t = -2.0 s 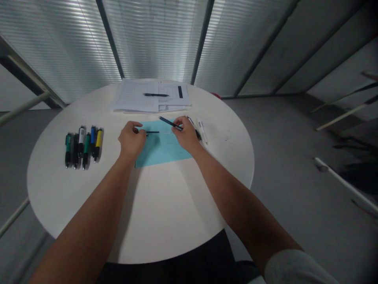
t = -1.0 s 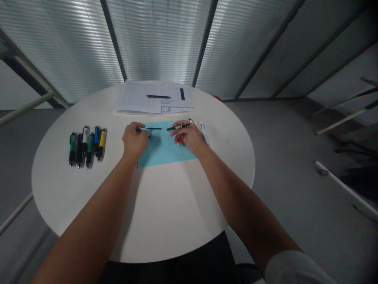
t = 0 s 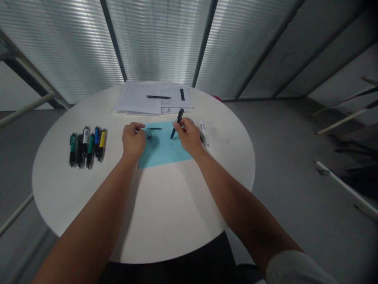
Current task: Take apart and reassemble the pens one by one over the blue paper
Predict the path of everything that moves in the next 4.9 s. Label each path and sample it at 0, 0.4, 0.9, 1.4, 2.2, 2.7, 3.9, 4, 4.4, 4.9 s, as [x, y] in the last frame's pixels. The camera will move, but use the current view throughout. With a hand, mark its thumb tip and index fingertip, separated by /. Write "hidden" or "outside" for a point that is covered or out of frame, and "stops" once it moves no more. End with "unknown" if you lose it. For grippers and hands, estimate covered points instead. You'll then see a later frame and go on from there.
black pen barrel: [177, 124] [177, 124] [172, 138] [174, 143] [174, 143] [174, 143] [174, 143] [174, 143] [174, 144] [175, 136]
small pen spring: hidden hidden hidden hidden [171, 127] [166, 138] stops
right hand: [174, 123]/[176, 127] [173, 123]/[179, 119] [169, 135]/[168, 125] [164, 134]/[165, 137] [172, 127]/[171, 131] [170, 134]/[167, 132] [179, 136]/[169, 135] [178, 141]/[168, 141] [175, 141]/[170, 145] [179, 138]/[171, 137]

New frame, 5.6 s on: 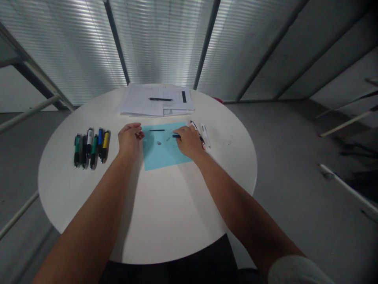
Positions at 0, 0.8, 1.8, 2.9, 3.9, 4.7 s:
thin ink refill: [160, 130] [161, 128] [163, 125] [147, 124] stops
left hand: [142, 129]/[138, 126] [142, 129]/[140, 126] [146, 130]/[147, 128] [155, 124]/[155, 127] [157, 125]/[158, 127] [158, 126]/[158, 128]
right hand: [179, 137]/[172, 132] [174, 137]/[171, 132] [178, 133]/[172, 131] [169, 133]/[163, 130] [167, 133]/[165, 136] [169, 132]/[166, 135]

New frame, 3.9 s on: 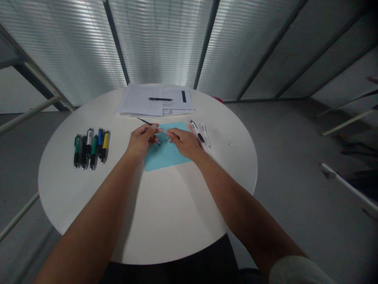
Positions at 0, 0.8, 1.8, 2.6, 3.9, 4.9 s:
thin ink refill: [150, 125] [150, 125] [183, 117] [167, 136] [171, 128] [167, 139]
left hand: [157, 125]/[158, 128] [158, 126]/[158, 128] [161, 135]/[163, 131] [158, 136]/[161, 132] [156, 139]/[160, 137] [155, 138]/[159, 134]
right hand: [168, 133]/[165, 136] [169, 132]/[167, 135] [184, 121]/[180, 121] [170, 140]/[169, 137] [179, 135]/[172, 130] [168, 141]/[168, 139]

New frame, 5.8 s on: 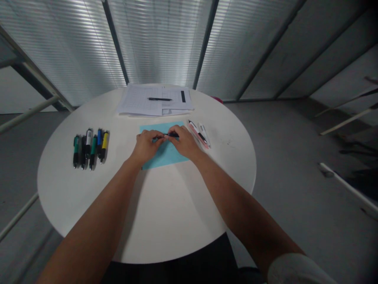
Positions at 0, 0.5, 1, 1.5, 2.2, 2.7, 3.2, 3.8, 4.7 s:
right hand: [166, 136]/[167, 134] [165, 135]/[161, 132] [165, 136]/[161, 136] [166, 137]/[161, 135] [166, 136]/[161, 134] [166, 137]/[161, 136] [166, 138]/[161, 136] stops

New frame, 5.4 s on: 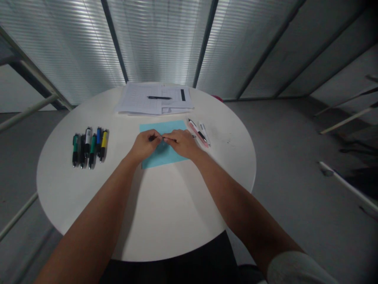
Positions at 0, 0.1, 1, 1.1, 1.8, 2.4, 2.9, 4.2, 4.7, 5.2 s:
silver pen tip cone: hidden hidden hidden hidden hidden hidden hidden hidden [154, 127] [160, 133]
left hand: [162, 138]/[161, 142] [162, 138]/[161, 142] [162, 137]/[162, 139] [162, 138]/[162, 139] [152, 138]/[153, 131] [151, 133]/[150, 134] [155, 137]/[153, 137] [156, 137]/[154, 137] [155, 126]/[154, 131] [160, 130]/[158, 133]
right hand: [164, 139]/[161, 139] [164, 139]/[161, 139] [170, 138]/[166, 137] [170, 138]/[166, 136] [171, 136]/[167, 135] [171, 137]/[167, 135] [171, 137]/[166, 135] [171, 139]/[165, 137] [170, 135]/[162, 131] [165, 137]/[162, 133]

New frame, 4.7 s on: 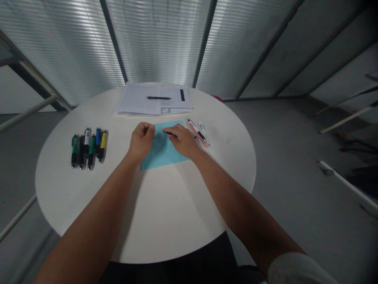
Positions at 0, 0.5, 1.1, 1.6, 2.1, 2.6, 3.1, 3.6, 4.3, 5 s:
silver pen tip cone: [154, 127] [159, 133] [162, 134] stops
left hand: [154, 126]/[153, 131] [159, 130]/[158, 133] [162, 131]/[161, 135] [164, 132]/[162, 136] [164, 134]/[163, 136] [164, 135]/[162, 136] [165, 135]/[163, 136] [166, 135]/[163, 135] [162, 133]/[161, 135] [163, 134]/[162, 133]

